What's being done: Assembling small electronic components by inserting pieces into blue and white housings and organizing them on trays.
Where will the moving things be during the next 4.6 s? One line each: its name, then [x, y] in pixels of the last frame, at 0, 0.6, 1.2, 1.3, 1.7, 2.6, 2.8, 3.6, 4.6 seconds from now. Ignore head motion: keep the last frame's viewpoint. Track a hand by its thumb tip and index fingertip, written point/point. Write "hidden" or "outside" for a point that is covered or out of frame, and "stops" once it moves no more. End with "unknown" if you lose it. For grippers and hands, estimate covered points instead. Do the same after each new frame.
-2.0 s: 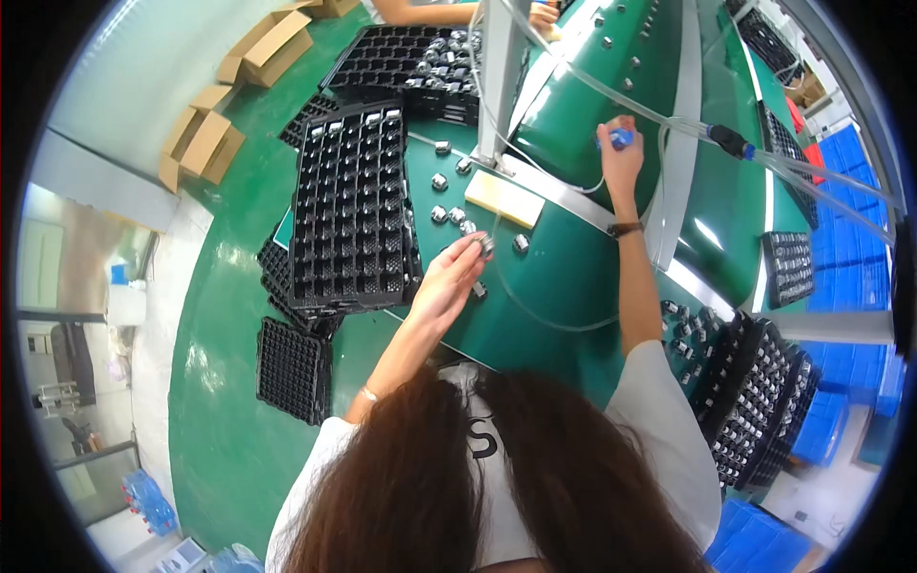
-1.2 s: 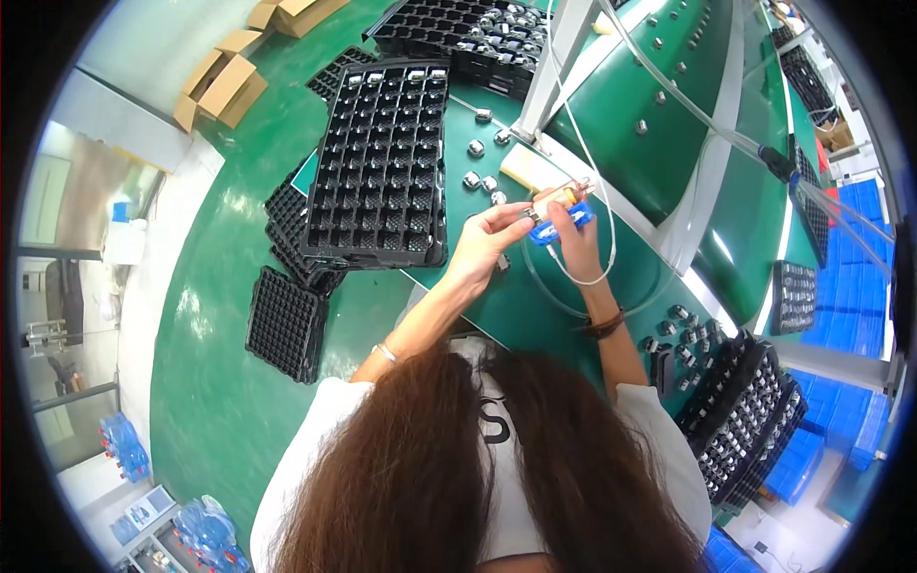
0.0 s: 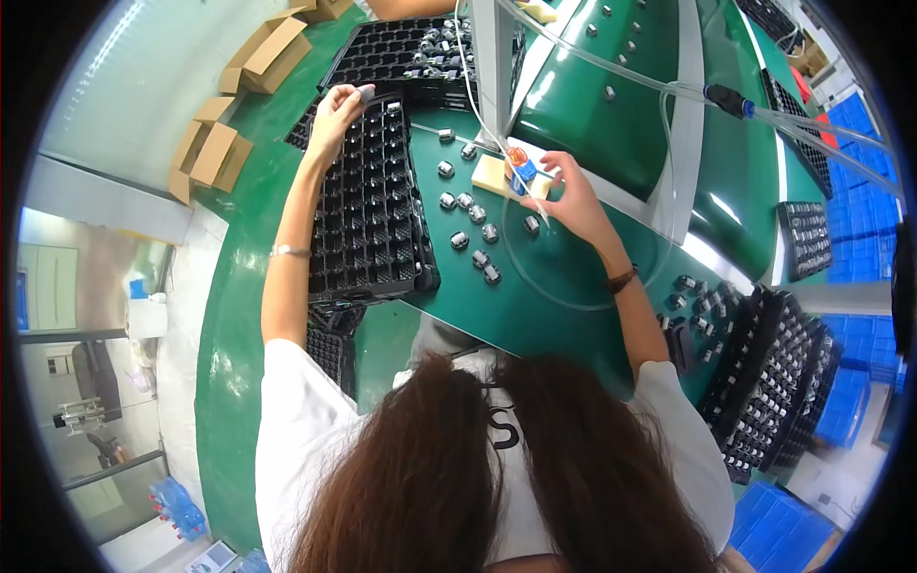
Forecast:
blue and cream test fixture with white cable: [521, 170] [525, 170] [615, 109] [615, 109] [623, 108] [533, 204] [538, 204] [528, 212] [525, 171]
small silver and grey component: hidden hidden [612, 81] [612, 80] [615, 58] stops
small silver and grey component: [365, 93] [423, 250] [458, 256] [463, 251] [493, 247] [498, 216] [501, 218] [494, 228] hidden
left hand: [359, 93]/[363, 92] [408, 242]/[426, 236] [446, 257]/[456, 241] [451, 254]/[461, 240] [483, 249]/[494, 239] [499, 224]/[500, 207] [505, 228]/[504, 213] [507, 233]/[497, 205] [368, 115]/[366, 105]
right hand: [527, 202]/[545, 162] [508, 178]/[521, 166] [599, 106]/[612, 101] [599, 106]/[612, 101] [607, 102]/[621, 98] [527, 182]/[514, 185] [532, 185]/[519, 188] [520, 194]/[510, 196] [552, 181]/[570, 140]

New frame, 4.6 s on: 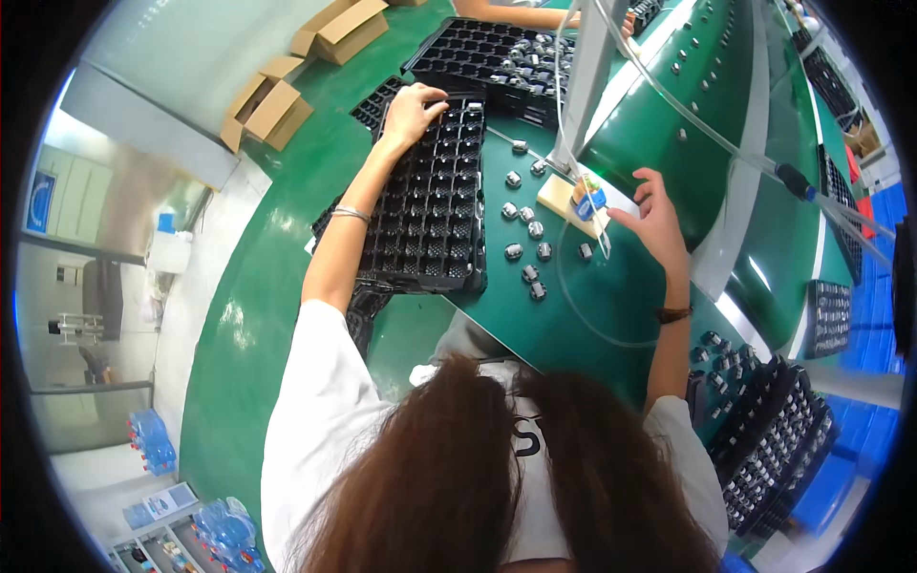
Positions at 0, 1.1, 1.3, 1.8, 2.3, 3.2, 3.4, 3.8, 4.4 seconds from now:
blue and cream test fixture with white cable: [589, 198] [640, 162] [680, 155] [626, 202] [586, 230] [589, 197] [587, 197] [622, 177] [680, 157]
small silver and grey component: hidden [521, 263] [526, 259] [562, 224] [557, 233] hidden hidden hidden [681, 133]
small silver and grey component: hidden hidden hidden hidden hidden [414, 108] [403, 101] [455, 175] [569, 225]
left hand: [446, 108]/[444, 97] [506, 250]/[524, 251] [509, 251]/[525, 247] [552, 224]/[563, 217] [554, 231]/[555, 217] [413, 114]/[411, 107] [401, 101]/[401, 99] [444, 161]/[460, 163] [562, 227]/[569, 219]
right hand: [612, 213]/[636, 177] [625, 160]/[638, 154] [665, 149]/[678, 148] [626, 185]/[614, 183] [583, 216]/[575, 210] [601, 231]/[625, 203] [582, 227]/[605, 192] [604, 173]/[619, 165] [666, 150]/[680, 150]

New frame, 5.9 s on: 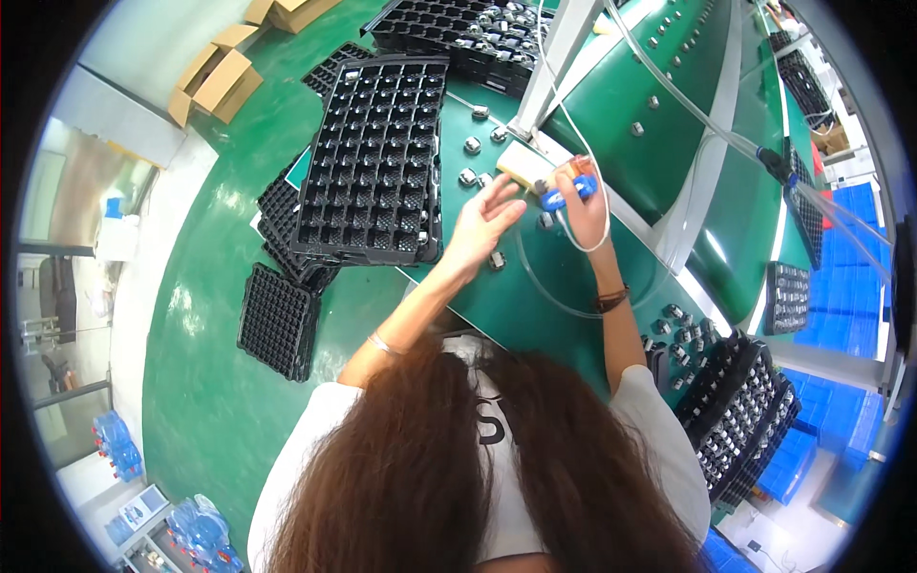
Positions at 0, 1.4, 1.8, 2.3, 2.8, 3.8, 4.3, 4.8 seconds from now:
blue and cream test fixture with white cable: [569, 188] [553, 167] [645, 139] [636, 148] [566, 211] [564, 168] [557, 167] [650, 126]
small silver and grey component: [540, 188] hidden [669, 116] [649, 120] stops
small silver and grey component: [351, 74] [344, 51] [386, 150] [519, 215] [536, 216] hidden hidden hidden
left hand: [517, 202]/[509, 177] [339, 55]/[340, 54] [376, 138]/[395, 146] [507, 210]/[523, 204] [528, 222]/[529, 192] [483, 220]/[483, 198] [330, 222]/[320, 200] [306, 205]/[297, 201]
right hand: [557, 179]/[560, 169] [532, 181]/[559, 151] [627, 130]/[640, 129] [629, 138]/[625, 137] [560, 200]/[547, 193] [539, 168]/[555, 159] [551, 187]/[576, 154] [629, 115]/[639, 115]

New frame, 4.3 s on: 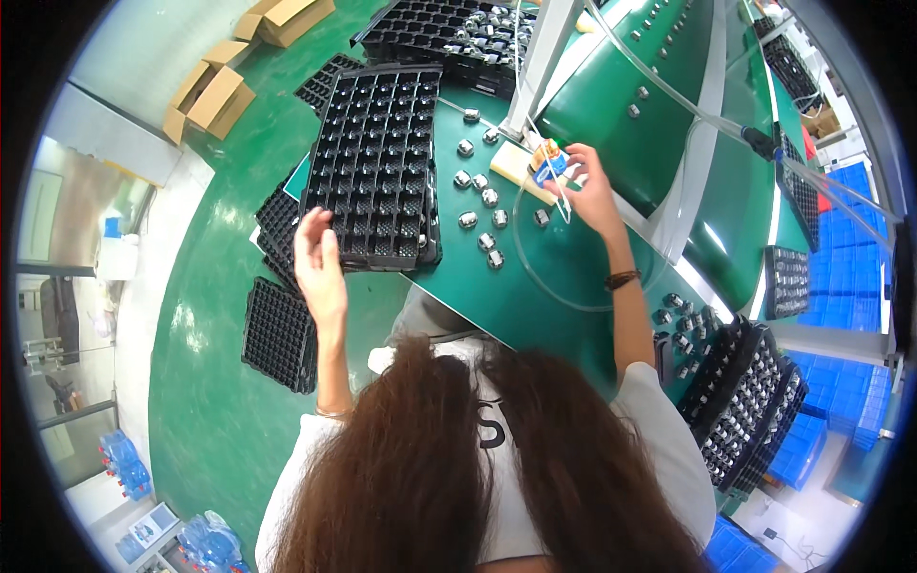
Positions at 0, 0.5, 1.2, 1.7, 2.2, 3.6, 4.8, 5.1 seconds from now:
blue and cream test fixture with white cable: [550, 165] [640, 120] [661, 139] [634, 254] [596, 238] [578, 220] stops
black plastic grid tray: [371, 166] [373, 166] [232, 260] [305, 209] [300, 223] [300, 223] hidden hidden
handful of grey and silver components: hidden hidden hidden hidden hidden [465, 221] [504, 245] [551, 280]
handful of silver and grey components: hidden hidden hidden hidden hidden [493, 228] [757, 450] [762, 441]
left hand: [331, 229]/[320, 207] [307, 214]/[297, 211] [243, 313]/[252, 320] [305, 245]/[305, 260] [274, 225]/[263, 221] [458, 190]/[479, 205] [515, 259]/[528, 252] [571, 303]/[582, 296]
right hand: [546, 185]/[568, 151] [619, 110]/[629, 109] [645, 126]/[656, 126] [629, 231]/[630, 221] [608, 221]/[614, 214] [471, 241]/[486, 222] [734, 434]/[743, 432] [758, 438]/[765, 438]

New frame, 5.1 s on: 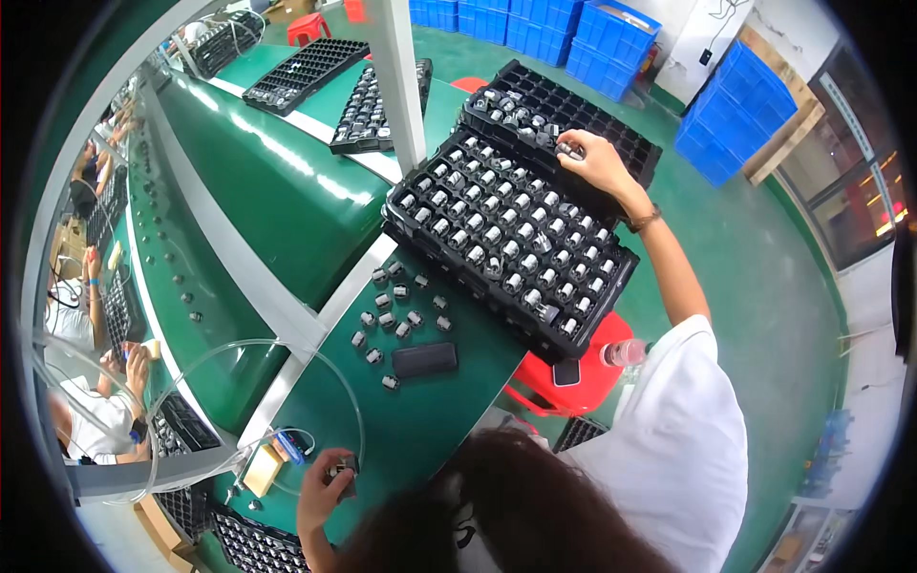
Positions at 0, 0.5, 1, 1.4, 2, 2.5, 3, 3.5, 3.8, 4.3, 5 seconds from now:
handful of grey and silver components: [341, 473] [345, 468] [358, 438] [571, 194] [594, 139] [595, 160] [595, 160] hidden hidden hidden hidden
handful of silver and grey components: [569, 149] [585, 145] [611, 172] [614, 171] [617, 170] [609, 171] [609, 171] hidden hidden hidden hidden
a few small silver components: [245, 499] [245, 499] [245, 499] [245, 499] hidden hidden hidden hidden hidden [246, 503] [333, 428]
left hand: [350, 474]/[348, 457] [349, 464]/[348, 448] [364, 431]/[367, 413] [575, 201]/[570, 193] [607, 135]/[593, 132] [611, 135]/[602, 130] [577, 151]/[578, 140] [633, 179]/[645, 163] [605, 208]/[601, 182] [267, 505]/[232, 502] [264, 480]/[256, 475]
right hand: [564, 156]/[566, 142] [585, 143]/[590, 143] [614, 166]/[611, 157] [599, 183]/[570, 167] [611, 167]/[617, 156] [627, 161]/[622, 158] [641, 172]/[638, 167] [661, 185]/[657, 180] [672, 205]/[670, 196] [315, 476]/[309, 477] [258, 506]/[254, 505]

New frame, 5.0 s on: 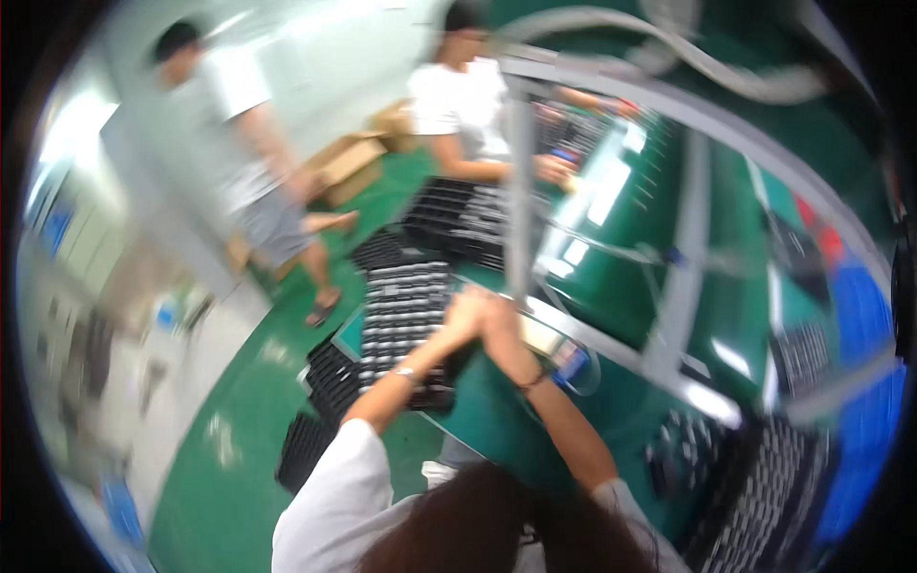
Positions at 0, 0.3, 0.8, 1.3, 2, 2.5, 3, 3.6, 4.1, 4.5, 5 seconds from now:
blue and cream test fixture with white cable: [570, 360] [570, 360] [570, 360] [570, 360] [570, 360] [570, 360] [570, 360] [570, 360] [561, 357] [548, 365] [546, 362]
a few small silver components: [616, 408] [696, 462] [796, 526] [807, 549] [809, 549] hidden hidden hidden hidden hidden hidden
left hand: [471, 314]/[472, 304] [481, 305]/[486, 297] [768, 515]/[777, 511] [788, 547]/[796, 545] [799, 536]/[800, 544] [812, 470]/[837, 415] [272, 390]/[219, 328] [276, 320]/[262, 283] [482, 385]/[489, 371] [492, 390]/[498, 374] [542, 388]/[539, 351]
right hand: [469, 317]/[466, 312] [663, 474]/[680, 464] [771, 557]/[782, 560] outside outside outside outside [623, 360]/[615, 360] [569, 365]/[581, 348] [554, 371]/[571, 353] [550, 359]/[562, 349]

